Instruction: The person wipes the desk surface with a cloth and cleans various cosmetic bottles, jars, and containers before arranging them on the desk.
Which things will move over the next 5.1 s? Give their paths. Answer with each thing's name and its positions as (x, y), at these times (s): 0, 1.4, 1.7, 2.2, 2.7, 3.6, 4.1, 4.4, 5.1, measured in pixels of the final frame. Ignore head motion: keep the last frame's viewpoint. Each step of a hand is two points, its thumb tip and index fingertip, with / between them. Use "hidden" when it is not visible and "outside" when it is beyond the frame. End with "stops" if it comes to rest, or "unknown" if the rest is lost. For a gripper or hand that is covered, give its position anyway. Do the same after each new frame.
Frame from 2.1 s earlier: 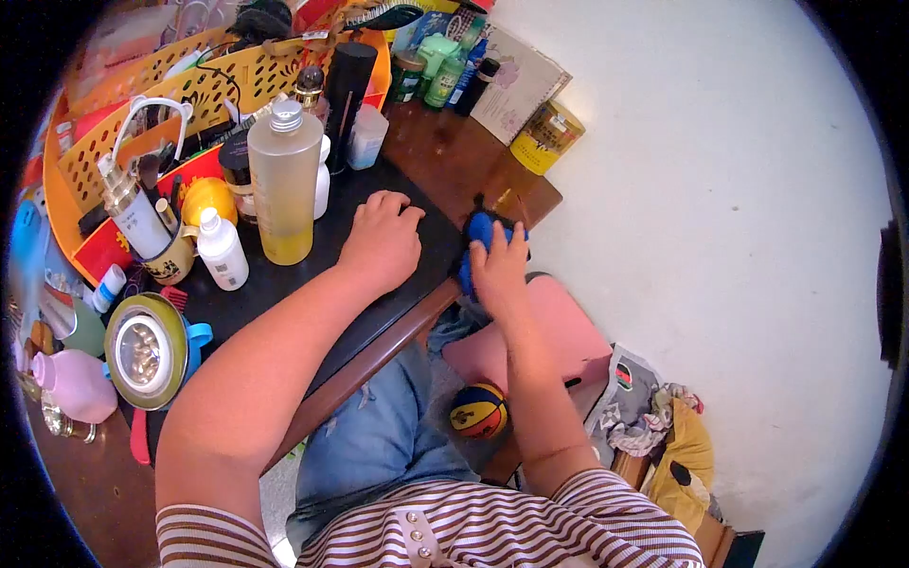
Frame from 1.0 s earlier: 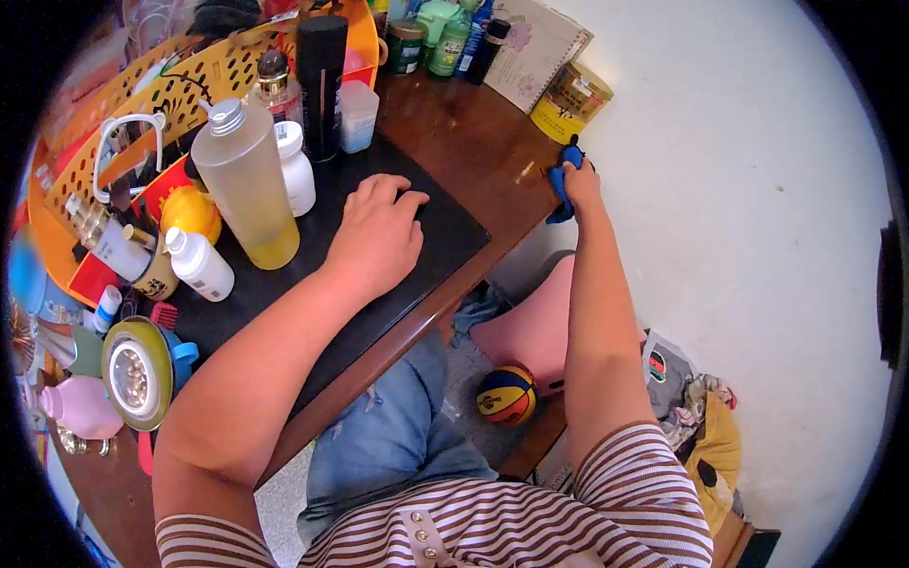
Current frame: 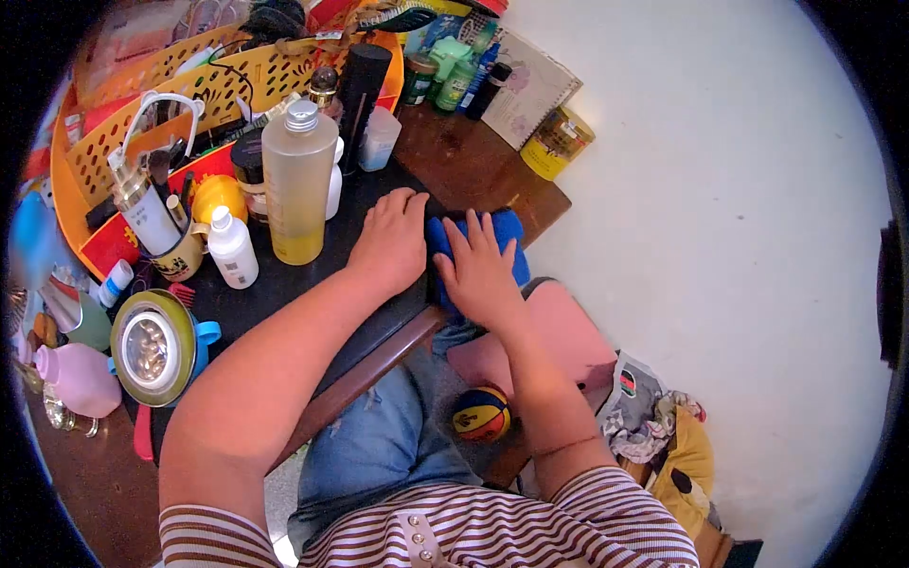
blue cleaning cloth: (481, 256) (470, 219) (471, 228) (450, 163) (459, 253) (464, 190) (465, 235) (463, 255) (478, 151)
left hand: (418, 232)/(420, 197) (430, 213)/(412, 177) (431, 219)/(413, 182) (425, 213)/(411, 176) (444, 213)/(451, 185) (472, 177)/(462, 153) (473, 230)/(464, 195) (469, 249)/(457, 209) (461, 196)/(477, 182)
right hand: (441, 257)/(452, 219) (417, 233)/(419, 197) (417, 244)/(419, 203) (406, 164)/(417, 141) (406, 262)/(412, 219) (516, 184)/(517, 176) (526, 185)/(524, 178) (519, 185)/(518, 177) (443, 150)/(475, 134)

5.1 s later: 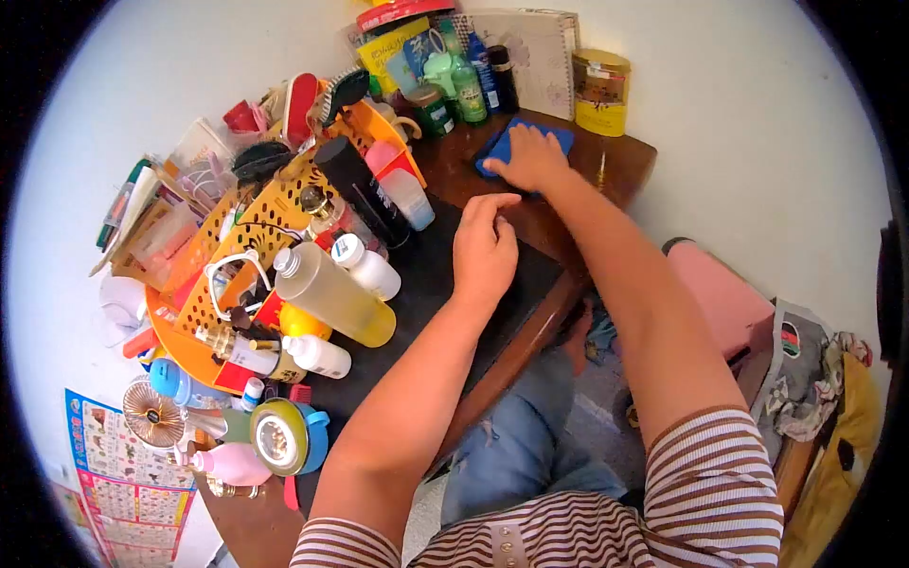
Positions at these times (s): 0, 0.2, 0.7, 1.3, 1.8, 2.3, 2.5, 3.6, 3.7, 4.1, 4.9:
blue cleaning cloth: (524, 146) (530, 129) (529, 154) (502, 184) (472, 147) (498, 188) (505, 222) (528, 133) (531, 140) (548, 204) (549, 148)
right hand: (487, 166)/(514, 130) (494, 139)/(521, 113) (497, 179)/(513, 143) (469, 216)/(481, 172) (438, 168)/(454, 139) (471, 222)/(481, 179) (501, 269)/(495, 221) (495, 150)/(518, 122) (498, 157)/(521, 127) (517, 230)/(537, 182) (515, 166)/(538, 134)

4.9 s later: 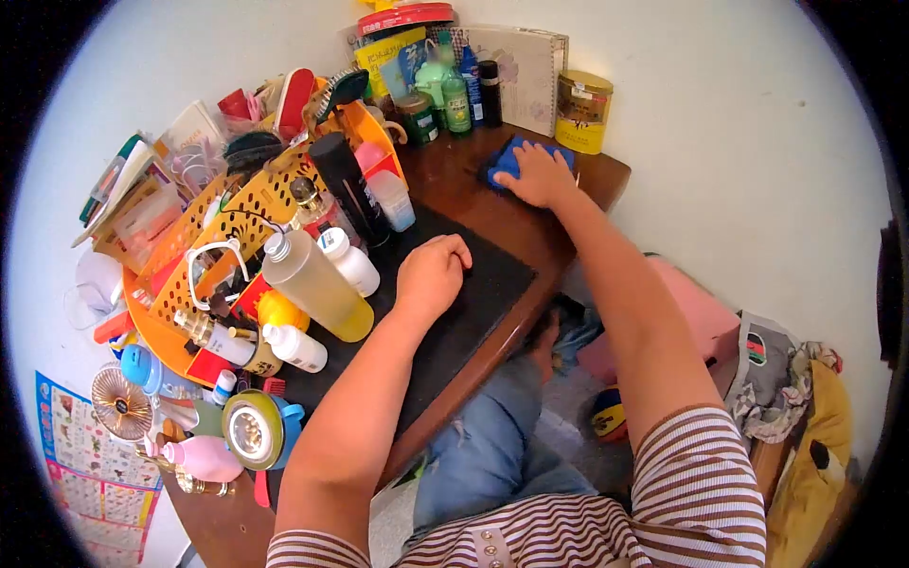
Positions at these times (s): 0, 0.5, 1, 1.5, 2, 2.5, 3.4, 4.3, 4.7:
blue cleaning cloth: (528, 162) (530, 151) (536, 228) (564, 202) (599, 176) (563, 221) (508, 150) (509, 205) (495, 203)
right hand: (495, 177)/(519, 147) (498, 165)/(523, 138) (505, 253)/(528, 207) (536, 218)/(563, 184) (575, 172)/(599, 153) (539, 234)/(562, 198) (476, 165)/(495, 139) (486, 237)/(491, 195) (476, 236)/(477, 196)

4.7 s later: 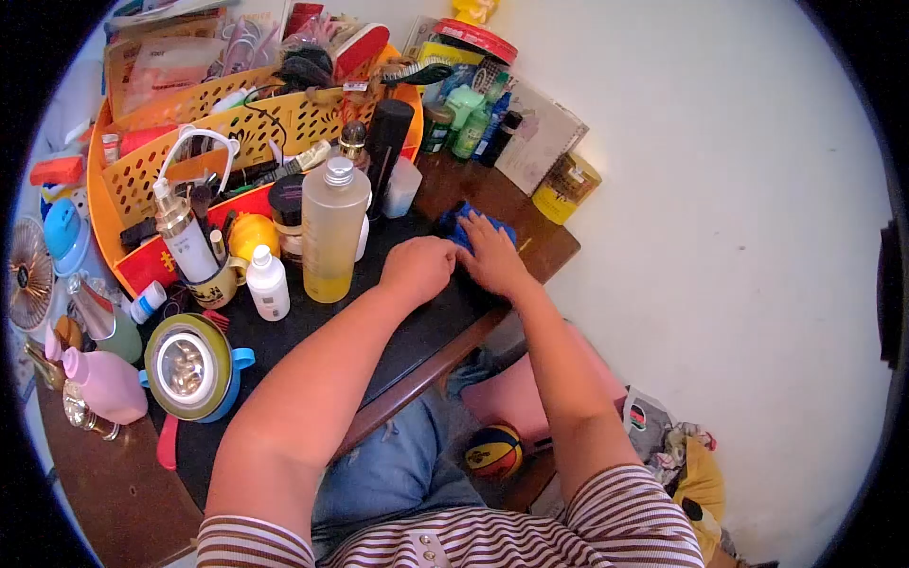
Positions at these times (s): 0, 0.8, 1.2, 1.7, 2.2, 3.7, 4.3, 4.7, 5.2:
blue cleaning cloth: (480, 230) (450, 180) (473, 229) (487, 237) (492, 185) (480, 206) (482, 186) (482, 233) (472, 220)
right hand: (454, 250)/(465, 218) (420, 187)/(435, 166) (445, 253)/(453, 219) (461, 253)/(474, 221) (468, 188)/(485, 174) (456, 215)/(472, 191) (458, 192)/(475, 177) (460, 249)/(472, 218) (451, 235)/(459, 208)

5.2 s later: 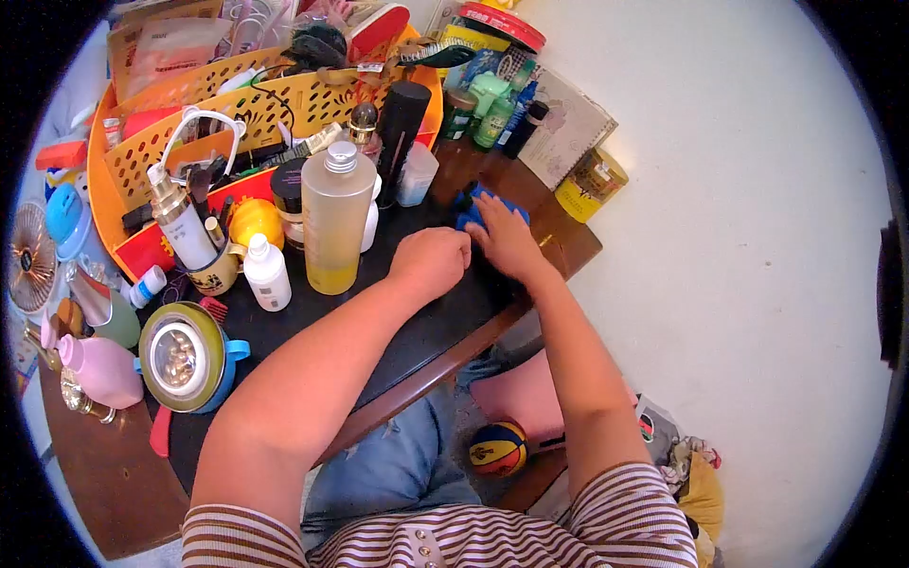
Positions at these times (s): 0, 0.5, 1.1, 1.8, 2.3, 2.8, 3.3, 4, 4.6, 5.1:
blue cleaning cloth: (490, 213) (468, 161) (484, 221) (463, 171) (464, 167) (503, 239) (514, 199) (523, 208) (527, 256) (540, 205)
right hand: (467, 227)/(477, 199) (435, 163)/(450, 146) (457, 251)/(464, 215) (435, 179)/(438, 159) (440, 171)/(444, 154) (476, 259)/(481, 228) (493, 200)/(501, 181) (499, 213)/(513, 194) (505, 254)/(519, 227) (517, 204)/(531, 189)

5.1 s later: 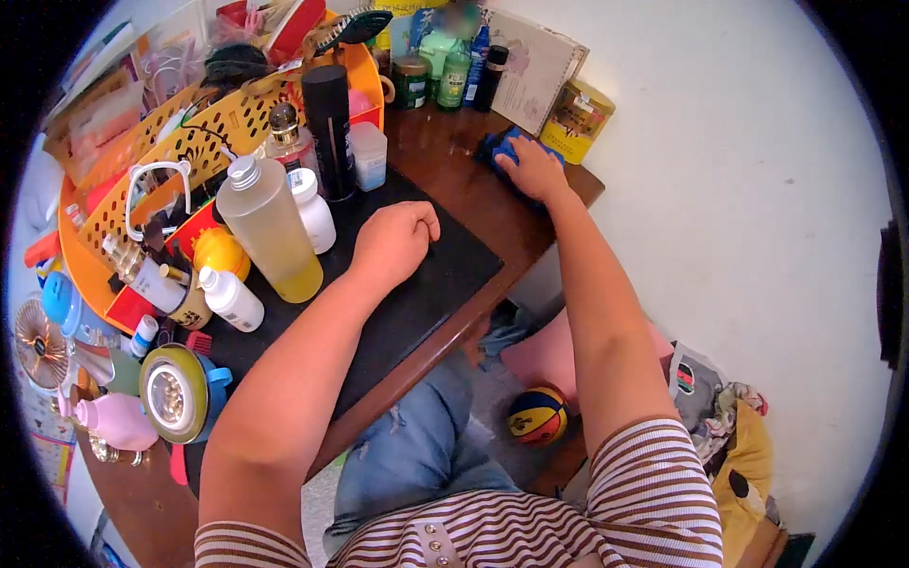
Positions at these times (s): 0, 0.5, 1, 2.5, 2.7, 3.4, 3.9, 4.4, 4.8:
blue cleaning cloth: (523, 155) (521, 165) (512, 223) (524, 241) (537, 225) (576, 195) (496, 245) (446, 149) (437, 135)
right hand: (496, 158)/(510, 140) (495, 171)/(510, 149) (487, 240)/(502, 203) (507, 251)/(524, 218) (521, 224)/(536, 198) (568, 185)/(585, 175) (462, 259)/(475, 220) (409, 161)/(421, 136) (401, 136)/(414, 116)

